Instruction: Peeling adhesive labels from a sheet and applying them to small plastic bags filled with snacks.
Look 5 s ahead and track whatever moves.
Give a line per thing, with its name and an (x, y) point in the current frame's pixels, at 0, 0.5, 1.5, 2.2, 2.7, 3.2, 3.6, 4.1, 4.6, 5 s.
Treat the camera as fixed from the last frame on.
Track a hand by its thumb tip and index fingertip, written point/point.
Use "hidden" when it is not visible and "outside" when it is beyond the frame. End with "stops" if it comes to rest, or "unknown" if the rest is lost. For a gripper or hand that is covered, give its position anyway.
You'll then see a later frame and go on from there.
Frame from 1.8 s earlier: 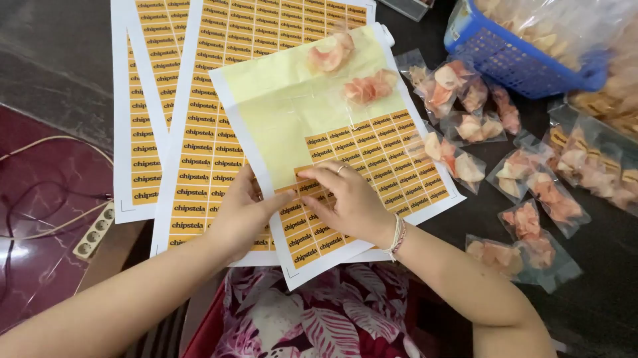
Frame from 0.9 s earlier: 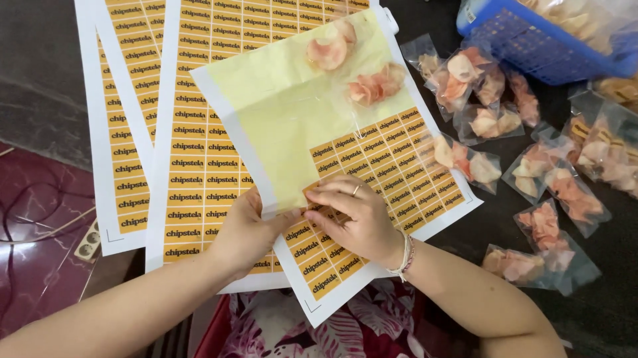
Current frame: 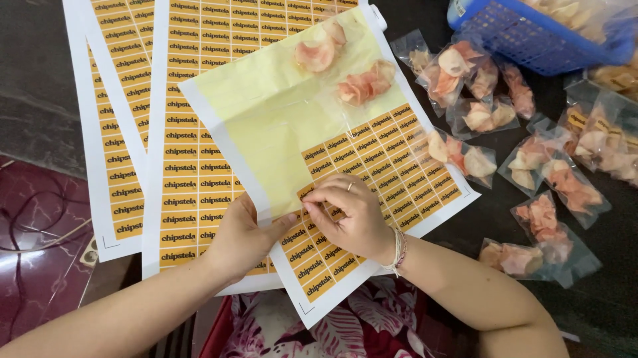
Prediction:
yellow chipstela label: (303, 207) (306, 200) (313, 193) (316, 195) (306, 203) (309, 209) (317, 218) (354, 224) (516, 124) (486, 140)
left hand: (303, 214)/(298, 195) (272, 203)/(208, 149) (308, 248)/(293, 197) (306, 241)/(307, 215) (299, 220)/(301, 217) (296, 222)/(298, 221) (302, 230)/(303, 226) (313, 236)/(314, 230) (318, 243)/(324, 236) (324, 219)/(326, 202)
right hand: (307, 202)/(302, 203) (312, 199)/(307, 200) (319, 193)/(317, 194) (325, 196)/(325, 196) (307, 224)/(306, 226) (318, 230)/(319, 212) (339, 216)/(334, 212) (371, 222)/(370, 221) (501, 169)/(522, 130) (478, 185)/(492, 144)

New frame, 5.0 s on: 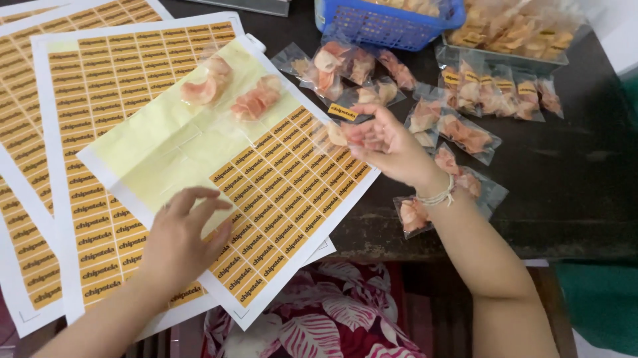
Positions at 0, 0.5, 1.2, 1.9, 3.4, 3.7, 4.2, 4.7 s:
yellow chipstela label: (342, 112) (449, 124) (522, 165) (589, 149) (493, 94) (391, 84) (273, 160) (253, 199)
small bag of pink chips: (457, 171) (457, 171) (457, 171) (466, 170) (418, 189) (337, 204) (256, 202) (265, 203)
small bag of pale pink chips: (414, 214) (414, 214) (437, 208) (428, 192) hidden hidden (410, 168) (410, 168)
left hand: (230, 222)/(227, 207) (312, 207)/(311, 190) (417, 221)/(416, 187) (407, 203)/(410, 174) (426, 215)/(440, 173) (353, 215)/(334, 214) (267, 219)/(252, 208) (267, 214)/(258, 204)
right hand: (350, 152)/(351, 114) (443, 175)/(465, 127) (493, 202)/(536, 172) (524, 180)/(601, 162) (452, 165)/(504, 103) (366, 152)/(401, 92) (285, 175)/(284, 155) (262, 193)/(262, 195)

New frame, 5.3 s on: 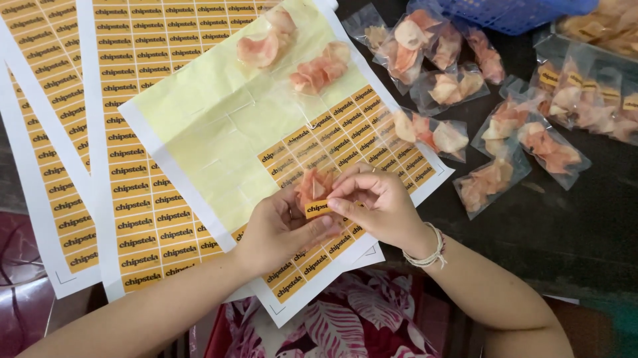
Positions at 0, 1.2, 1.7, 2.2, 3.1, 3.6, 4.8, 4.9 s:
left hand: (340, 223)/(337, 202) (330, 207)/(328, 218) (323, 208)/(323, 219) (334, 210)/(334, 216) (313, 199)/(327, 206) (344, 211)/(339, 216) (317, 200)/(332, 216) (320, 194)/(332, 208)
right hand: (330, 204)/(328, 200) (326, 204)/(328, 200) (326, 206)/(330, 200) (325, 214)/(342, 163) (325, 214)/(336, 161) (328, 214)/(338, 160) (335, 197)/(339, 158) (330, 205)/(334, 163)

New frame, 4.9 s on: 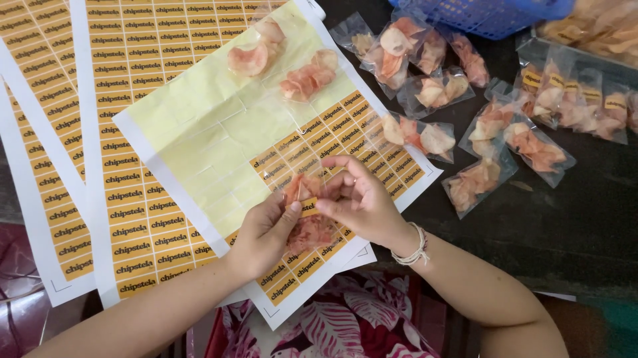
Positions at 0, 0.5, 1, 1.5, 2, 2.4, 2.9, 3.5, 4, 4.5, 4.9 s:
yellow chipstela label: (308, 207) (308, 207) (302, 208) (309, 207) (311, 200) (492, 87) (581, 91) (583, 102) stops
small bag of pink chips: (309, 212) (308, 211) (307, 210) (309, 211) (309, 204) (488, 95) (575, 103) (577, 113) stops
small bag of pale pink chips: (475, 183) (475, 183) (475, 183) (475, 183) (475, 183) (475, 183) (475, 183) (475, 183) (463, 184) (444, 155) (433, 153)
small bag of white and pink chips: (419, 134) (419, 134) (419, 134) (419, 134) (419, 134) (419, 134) (419, 134) (419, 134) (397, 132) (414, 127) (408, 120)
small bag of white and pink chips: (490, 127) (490, 127) (490, 127) (490, 127) (490, 127) (490, 127) (490, 127) (490, 127) (484, 104) (477, 90) (452, 78)
small bag of pink chips: (535, 147) (535, 147) (535, 147) (535, 147) (535, 147) (535, 147) (535, 147) (532, 142) (492, 139) (481, 119) (457, 111)
left hand: (308, 195)/(321, 208) (296, 198)/(309, 210) (306, 194)/(316, 207) (309, 193)/(315, 217) (300, 207)/(313, 194) (310, 216)/(307, 181) (320, 224)/(320, 194) (390, 202)/(393, 166) (489, 232)/(497, 138) (451, 184)/(445, 95) (438, 167)/(398, 112)
right hand: (319, 206)/(322, 165) (319, 209)/(323, 166) (321, 210)/(317, 173) (316, 217)/(317, 174) (323, 226)/(324, 174) (492, 116)/(520, 91) (588, 107)/(598, 101) (541, 165)/(557, 148) (488, 173)/(506, 130) (485, 112)/(534, 80) (469, 72)/(535, 59)

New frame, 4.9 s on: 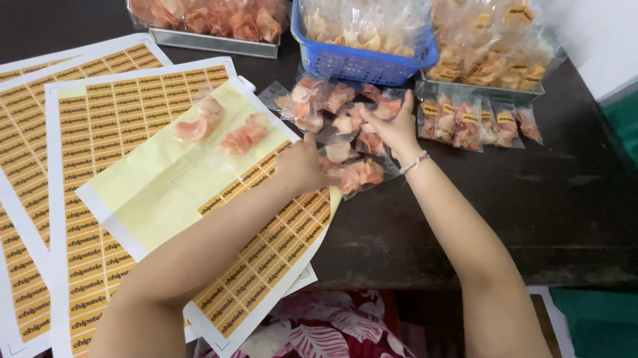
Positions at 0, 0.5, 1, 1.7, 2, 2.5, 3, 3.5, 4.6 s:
small bag of pale pink chips: (357, 175) (350, 171) (273, 160) hidden hidden hidden hidden hidden hidden
small bag of white and pink chips: (335, 152) (329, 153) (245, 145) hidden hidden hidden hidden hidden hidden
small bag of white and pink chips: (364, 114) (359, 118) (336, 123) (240, 97) (232, 99) hidden hidden hidden hidden
small bag of pink chips: (373, 139) (375, 121) (348, 128) (258, 86) (250, 84) hidden hidden hidden hidden
narrow bag of pink chips: (374, 93) (374, 93) (374, 93) (374, 93) (374, 93) (365, 89) (338, 94) hidden hidden
small bag of pale chips: (346, 121) hidden hidden (310, 91) stops
small bag of curled pink chips: (199, 119) (199, 119) (199, 119) (166, 96) (175, 96) (171, 86) (188, 75) (180, 77) (162, 71)
small bag of pink chips: (244, 134) (244, 134) (230, 129) (208, 122) (201, 118) (213, 118) (218, 115) (219, 111) (196, 95)
small bag of white and pink chips: (305, 101) (305, 101) (305, 101) (305, 101) (305, 101) (305, 101) (305, 101) (253, 83) (224, 73)
small bag of pink chips: (338, 97) (338, 97) (338, 97) (338, 97) (338, 97) (338, 97) (338, 97) (273, 71) (260, 68)
left hand: (348, 182)/(313, 145) (330, 174)/(318, 164) (239, 151)/(225, 137) (188, 103)/(162, 109) (224, 137)/(155, 85) (239, 146)/(193, 87) (227, 121)/(193, 76) (245, 149)/(204, 82) (202, 112)/(175, 85)
right hand: (362, 107)/(414, 92) (351, 117)/(380, 95) (327, 119)/(356, 98) (239, 104)/(266, 67) (225, 91)/(241, 71) (358, 101)/(373, 87) (339, 104)/(351, 99) (243, 131)/(272, 66) (222, 102)/(247, 62)

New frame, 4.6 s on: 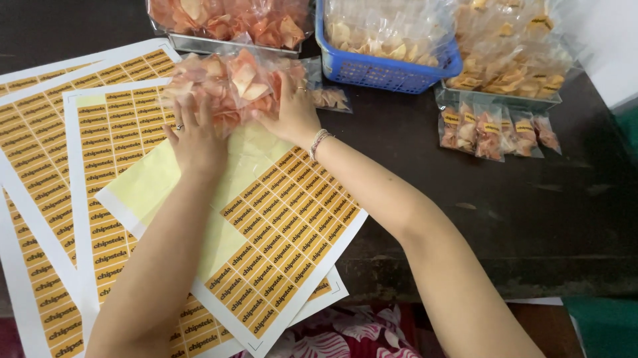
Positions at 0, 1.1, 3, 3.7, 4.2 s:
bunch of yellow chip bags: hidden (363, 28) (411, 58) (390, 172) (390, 165)
left hand: (230, 123)/(203, 94) (265, 152)/(249, 119) (266, 144)/(269, 118) stops
right hand: (251, 112)/(276, 72) (352, 43)/(364, 3) (414, 6)/(422, 10) (357, 138)/(359, 132) (408, 48)/outside

